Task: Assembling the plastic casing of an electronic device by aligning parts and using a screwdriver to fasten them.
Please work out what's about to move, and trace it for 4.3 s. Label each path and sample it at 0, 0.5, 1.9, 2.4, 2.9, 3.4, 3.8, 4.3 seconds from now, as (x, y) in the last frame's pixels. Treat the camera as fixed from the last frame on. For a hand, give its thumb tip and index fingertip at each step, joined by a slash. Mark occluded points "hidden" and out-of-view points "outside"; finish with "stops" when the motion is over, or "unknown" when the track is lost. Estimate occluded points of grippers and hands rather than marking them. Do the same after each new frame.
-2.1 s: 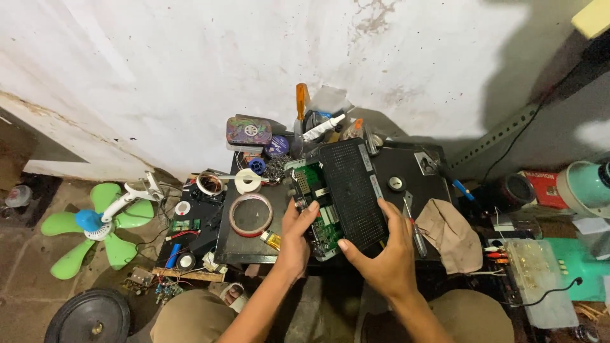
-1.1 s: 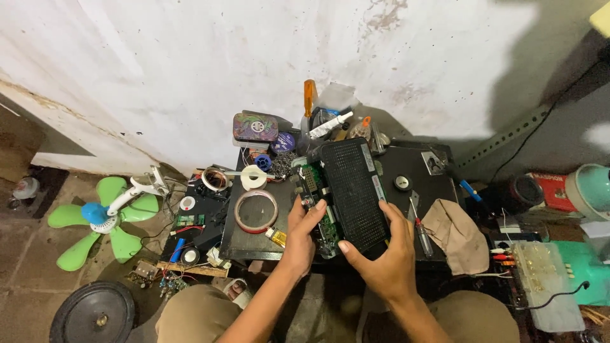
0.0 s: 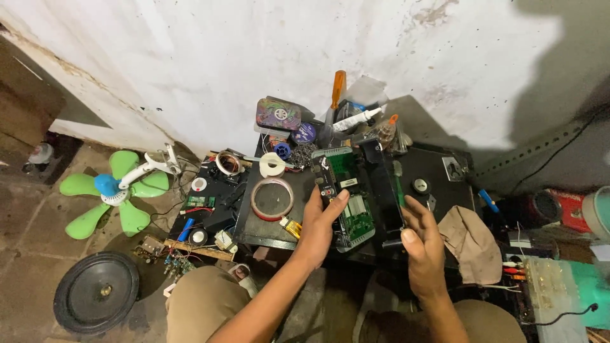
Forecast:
black perforated plastic device cover: (383, 192) (377, 193) (368, 193) (362, 194) (363, 194) (360, 196) (364, 202) (358, 204)
device base with green circuit board: (345, 200) (342, 201) (335, 200) (332, 200) (332, 201) (328, 201) (327, 198) (335, 202)
left hand: (343, 193)/(315, 185) (344, 191)/(321, 178) (346, 191)/(339, 172) (345, 193)/(325, 178) (341, 191)/(341, 174) (336, 191)/(320, 181) (334, 192)/(339, 179) (323, 188)/(341, 177)
right hand: (405, 230)/(406, 198) (396, 233)/(403, 198) (364, 239)/(394, 200) (356, 242)/(393, 201) (358, 248)/(392, 199) (347, 253)/(395, 198) (367, 236)/(393, 197) (372, 233)/(387, 196)

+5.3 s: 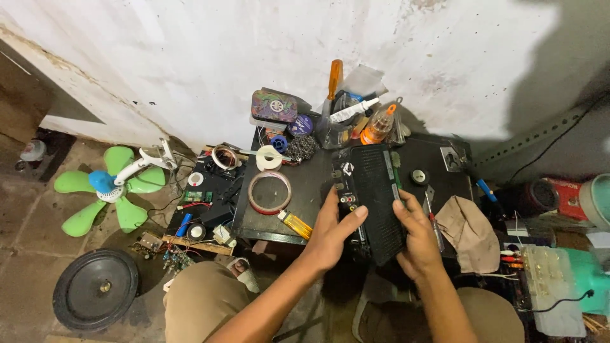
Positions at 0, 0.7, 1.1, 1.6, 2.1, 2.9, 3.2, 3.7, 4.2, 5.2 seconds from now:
black perforated plastic device cover: (376, 202) (371, 205) (379, 204) (382, 197) (382, 198) (378, 194) (372, 203) (359, 203) (370, 215) (384, 224)
device base with green circuit board: (349, 202) (340, 202) (348, 204) (351, 194) (348, 191) hidden hidden hidden hidden (386, 198)
left hand: (373, 205)/(340, 170) (352, 186)/(312, 150) (375, 222)/(324, 155) (367, 204)/(356, 177) (366, 201)/(359, 177) (345, 186)/(343, 170) (330, 188)/(337, 179) (321, 174)/(325, 172) (346, 181)/(346, 172) (362, 210)/(347, 175)
right hand: (398, 201)/(391, 190) (393, 206)/(395, 181) (402, 204)/(403, 179) (401, 204)/(408, 176) (396, 212)/(397, 185) (449, 186)/(410, 182) (449, 184)/(416, 192) (428, 192)/(404, 186) (418, 195)/(404, 190) (438, 222)/(440, 192)

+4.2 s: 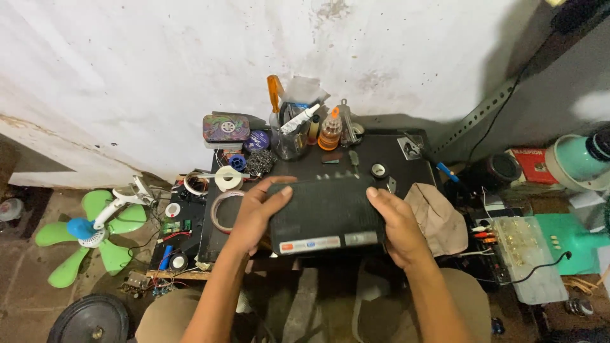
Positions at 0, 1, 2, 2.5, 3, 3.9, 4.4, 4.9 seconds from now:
black perforated plastic device cover: (326, 216) (332, 223) (335, 217) (331, 210) (327, 205) (338, 204) (329, 205) (327, 213)
device base with green circuit board: hidden (330, 199) (334, 187) (332, 185) (328, 183) hidden hidden hidden
left hand: (292, 188)/(296, 179) (307, 214)/(293, 183) (303, 207)/(284, 186) (292, 198)/(281, 180) (277, 191)/(275, 172) (293, 199)/(298, 173) (321, 233)/(295, 168) (304, 209)/(309, 196)
right hand: (368, 190)/(359, 187) (378, 213)/(382, 184) (392, 194)/(390, 184) (387, 194)/(384, 182) (364, 205)/(375, 176) (362, 193)/(358, 190) (356, 198)/(344, 208) (360, 229)/(355, 187)

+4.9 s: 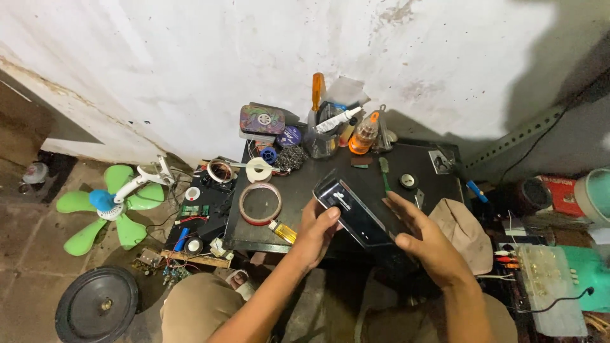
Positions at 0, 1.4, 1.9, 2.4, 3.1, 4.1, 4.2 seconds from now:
black perforated plastic device cover: (360, 217) (354, 211) stops
left hand: (338, 210)/(341, 197) (314, 188)/(335, 175) (313, 186)/(339, 174) (314, 190)/(330, 177) (314, 185)/(331, 175) (315, 182)/(338, 175) (315, 182)/(336, 174)
right hand: (397, 238)/(389, 195) (360, 229)/(374, 195) (362, 229)/(379, 194) (361, 226)/(376, 193) (361, 226)/(375, 193) (361, 224)/(370, 195) (357, 227)/(368, 193)

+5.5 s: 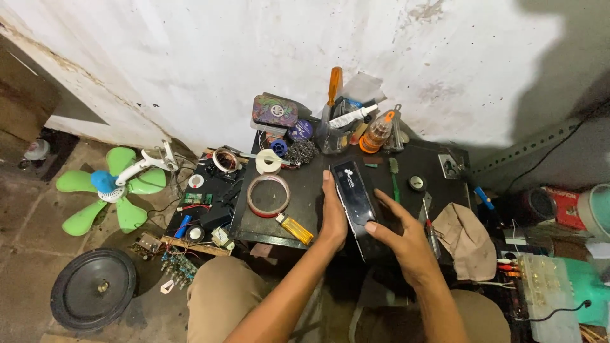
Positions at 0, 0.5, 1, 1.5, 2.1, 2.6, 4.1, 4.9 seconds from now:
black perforated plastic device cover: (360, 208) (358, 209) (354, 209) (339, 197) (342, 195) (355, 192) (374, 212) (368, 223)
left hand: (325, 173)/(352, 169) (321, 175)/(348, 169) (319, 168)/(329, 168) (300, 163)/(301, 160) (295, 175)/(296, 160) (312, 186)/(318, 162) (336, 180)/(340, 163) (335, 184)/(332, 184)
right hand: (368, 226)/(374, 190) (366, 224)/(374, 190) (356, 224)/(372, 193) (355, 261)/(368, 194) (348, 247)/(370, 188) (391, 207)/(377, 201) (413, 214)/(414, 195) (404, 208)/(402, 199)

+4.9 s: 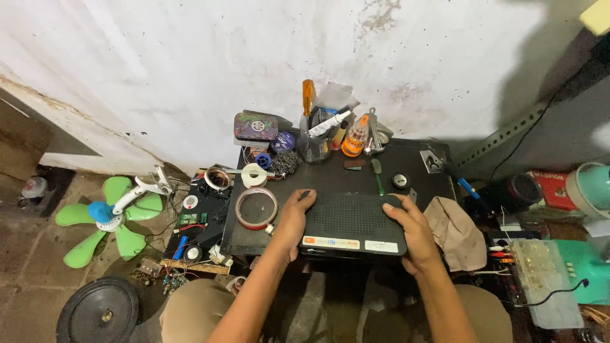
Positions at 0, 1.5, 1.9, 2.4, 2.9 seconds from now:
black perforated plastic device cover: (353, 224) (371, 211) (364, 190) (356, 190) (357, 187)
left hand: (315, 189)/(315, 190) (323, 188)/(317, 167) (374, 238)/(319, 178) (371, 231)/(321, 172) (371, 232)/(325, 170)
right hand: (386, 206)/(384, 197) (402, 190)/(398, 215) (411, 190)/(402, 203) (403, 192)/(396, 197) (411, 199)/(404, 208)

